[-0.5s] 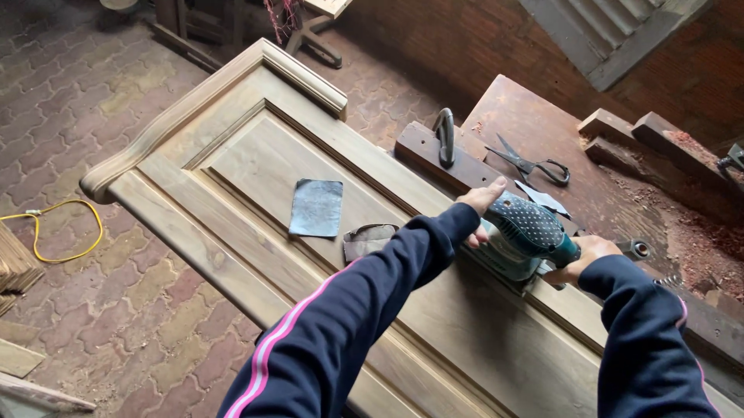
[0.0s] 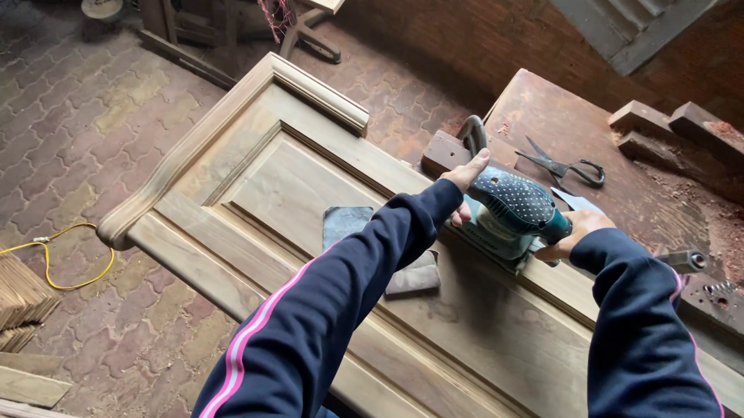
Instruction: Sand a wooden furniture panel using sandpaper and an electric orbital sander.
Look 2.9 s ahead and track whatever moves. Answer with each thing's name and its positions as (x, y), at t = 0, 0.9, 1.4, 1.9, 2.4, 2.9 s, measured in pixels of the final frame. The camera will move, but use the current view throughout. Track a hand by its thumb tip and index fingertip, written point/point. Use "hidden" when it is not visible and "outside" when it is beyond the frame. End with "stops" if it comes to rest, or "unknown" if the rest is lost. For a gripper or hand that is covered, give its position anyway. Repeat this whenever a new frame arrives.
teal electric orbital sander: (511, 212) (406, 151) (407, 163) (623, 396) outside outside
left hand: (485, 152)/(480, 177) (364, 86)/(386, 118) (352, 91)/(390, 126) (638, 367)/(610, 343) outside outside
right hand: (542, 258)/(546, 238) (434, 189)/(439, 174) (440, 214)/(447, 188) outside outside outside

